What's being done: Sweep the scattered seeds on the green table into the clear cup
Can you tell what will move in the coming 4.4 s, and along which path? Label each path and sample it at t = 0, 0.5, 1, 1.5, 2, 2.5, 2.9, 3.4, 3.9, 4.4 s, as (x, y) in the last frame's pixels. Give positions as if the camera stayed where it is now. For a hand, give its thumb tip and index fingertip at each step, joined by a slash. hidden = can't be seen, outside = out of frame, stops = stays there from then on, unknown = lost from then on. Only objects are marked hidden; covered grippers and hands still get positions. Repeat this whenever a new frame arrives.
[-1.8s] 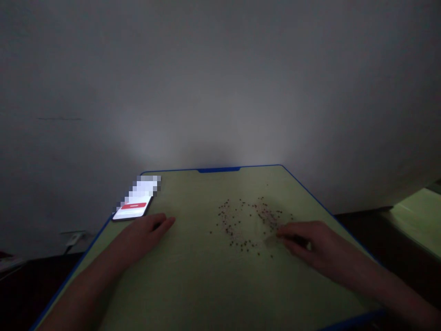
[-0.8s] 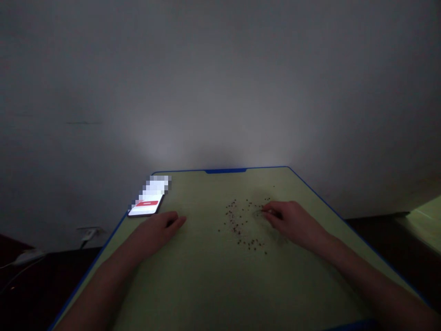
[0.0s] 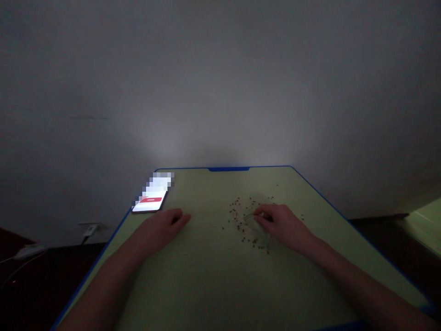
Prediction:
clear plastic protractor: (258, 228) (263, 207) (260, 222) (278, 237) (279, 259) (306, 253) (308, 246) (306, 249) (262, 224) (273, 251)
small dark seeds: (249, 224) (249, 224) (246, 222) (257, 222) (260, 223) (261, 223) (260, 223) (260, 222) (252, 221) (259, 223)
right hand: (256, 216)/(253, 220) (262, 201)/(260, 205) (266, 221)/(265, 227) (293, 235)/(283, 238) (278, 252)/(268, 251) (308, 234)/(302, 231) (308, 232)/(300, 227) (305, 231)/(299, 229) (270, 225)/(265, 230) (294, 258)/(271, 256)

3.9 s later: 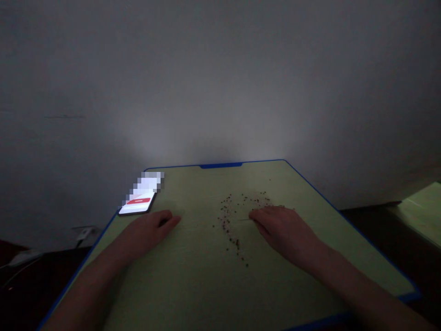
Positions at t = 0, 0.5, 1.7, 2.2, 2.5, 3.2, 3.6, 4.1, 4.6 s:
clear plastic protractor: (252, 222) (264, 248) (270, 256) (277, 285) (281, 306) (283, 322) (291, 212) (278, 197) (256, 201)
small dark seeds: (241, 219) (248, 221) (251, 221) (254, 222) (254, 222) (254, 222) (254, 222) (253, 219) (237, 229)
right hand: (260, 221)/(256, 227) (284, 254)/(261, 253) (267, 249)/(258, 253) (273, 275)/(267, 282) (278, 293)/(271, 303) (282, 312)/(272, 322) (290, 206)/(287, 206) (276, 198)/(275, 197) (250, 194)/(247, 194)

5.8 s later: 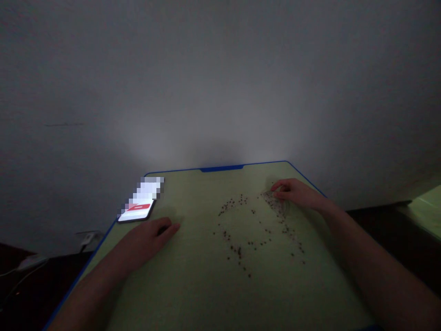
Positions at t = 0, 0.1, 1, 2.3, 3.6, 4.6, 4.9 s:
clear plastic protractor: (275, 200) (278, 197) (253, 199) (307, 287) (249, 299) (238, 255) (227, 236)
small dark seeds: (256, 228) (257, 228) (254, 231) (257, 234) (248, 238) (241, 237) (243, 236)
right hand: (274, 195)/(272, 194) (277, 191)/(275, 191) (254, 193)/(251, 197) (309, 278)/(305, 274) (250, 279)/(248, 274) (239, 239)/(236, 234) (225, 222)/(222, 218)

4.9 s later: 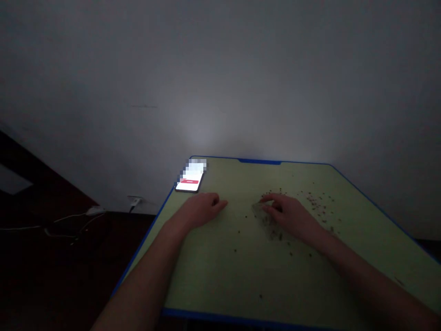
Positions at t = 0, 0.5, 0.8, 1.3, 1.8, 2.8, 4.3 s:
clear plastic protractor: (265, 218) (243, 209) (229, 225) (217, 222) (218, 209) (228, 228) (266, 270)
left hand: (226, 202)/(216, 211) (222, 193)/(213, 203) (219, 189)/(212, 200) (217, 185)/(210, 196) (215, 183)/(208, 194) stops
right hand: (265, 205)/(261, 202) (245, 202)/(242, 204) (232, 217)/(229, 218) (219, 214)/(217, 215) (212, 199)/(211, 201) (226, 221)/(226, 225) (271, 266)/(260, 262)

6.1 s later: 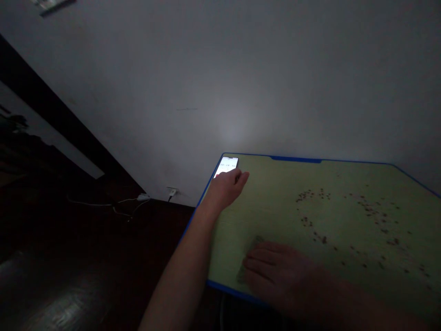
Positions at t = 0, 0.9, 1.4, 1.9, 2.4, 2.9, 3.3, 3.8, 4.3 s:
clear plastic protractor: hidden (251, 275) (254, 283) (342, 233) (411, 191) (356, 175) (313, 178) (290, 179) (326, 213)
small dark seeds: (351, 224) (351, 224) (351, 224) (351, 224) (351, 224) (351, 224) (344, 219) (343, 215) (358, 224)
left hand: (248, 174)/(241, 186) (250, 175)/(242, 187) (250, 176)/(242, 187) (252, 178)/(243, 189) (256, 182)/(248, 193) stops

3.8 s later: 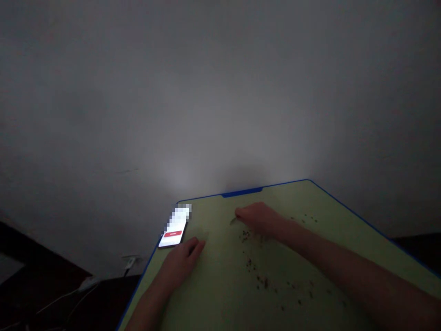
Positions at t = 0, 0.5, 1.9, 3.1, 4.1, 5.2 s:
clear plastic protractor: (238, 222) (270, 255) (224, 299) (309, 256) (310, 289) hidden
small dark seeds: (276, 259) (289, 266) (298, 248) (298, 259) (295, 249) (288, 238)
right hand: (244, 218)/(241, 220) (278, 255)/(275, 268) (236, 294)/(221, 324) (323, 256)/(302, 261) (328, 322)/(302, 301) unknown

